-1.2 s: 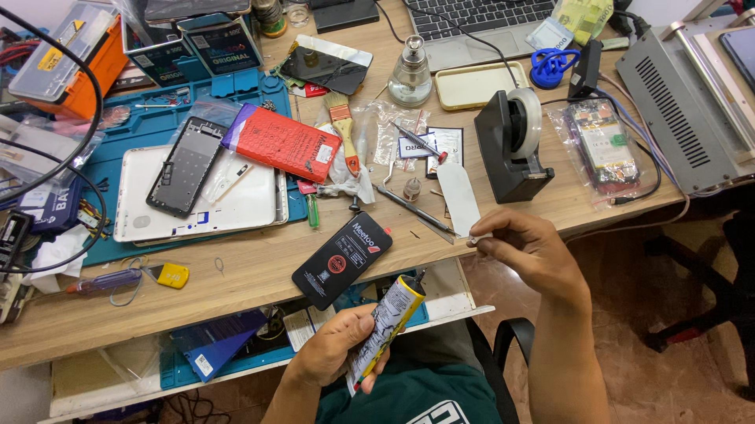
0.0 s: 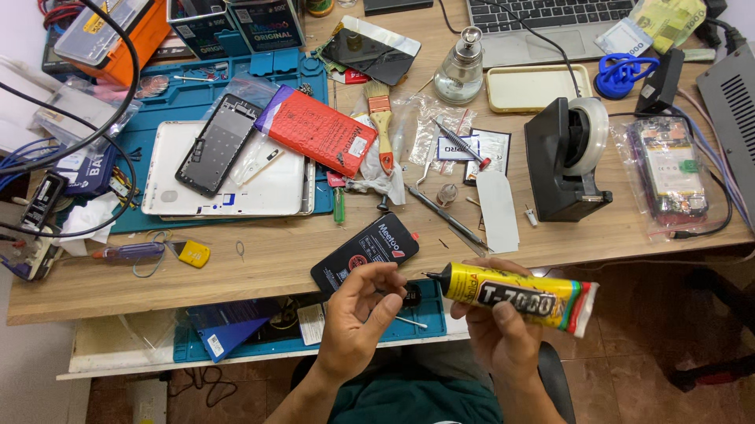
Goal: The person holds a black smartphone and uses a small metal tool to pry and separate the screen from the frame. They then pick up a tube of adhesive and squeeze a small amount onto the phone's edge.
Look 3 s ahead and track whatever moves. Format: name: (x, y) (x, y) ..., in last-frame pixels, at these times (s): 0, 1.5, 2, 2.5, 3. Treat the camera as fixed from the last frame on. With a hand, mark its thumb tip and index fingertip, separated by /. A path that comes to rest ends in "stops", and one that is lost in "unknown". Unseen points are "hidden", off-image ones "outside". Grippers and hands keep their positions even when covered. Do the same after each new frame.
yellow T-7000 adhesive tube: (517, 297) (533, 300) (534, 296) (538, 286) (533, 283)
left hand: (396, 298)/(397, 269) (388, 327)/(373, 334) (391, 294)/(367, 230) (384, 283)/(364, 222) (383, 280)/(357, 214)
right hand: (499, 307)/(491, 263) (524, 310)/(513, 267) (524, 306)/(513, 263) (526, 294)/(517, 254) (520, 290)/(513, 252)

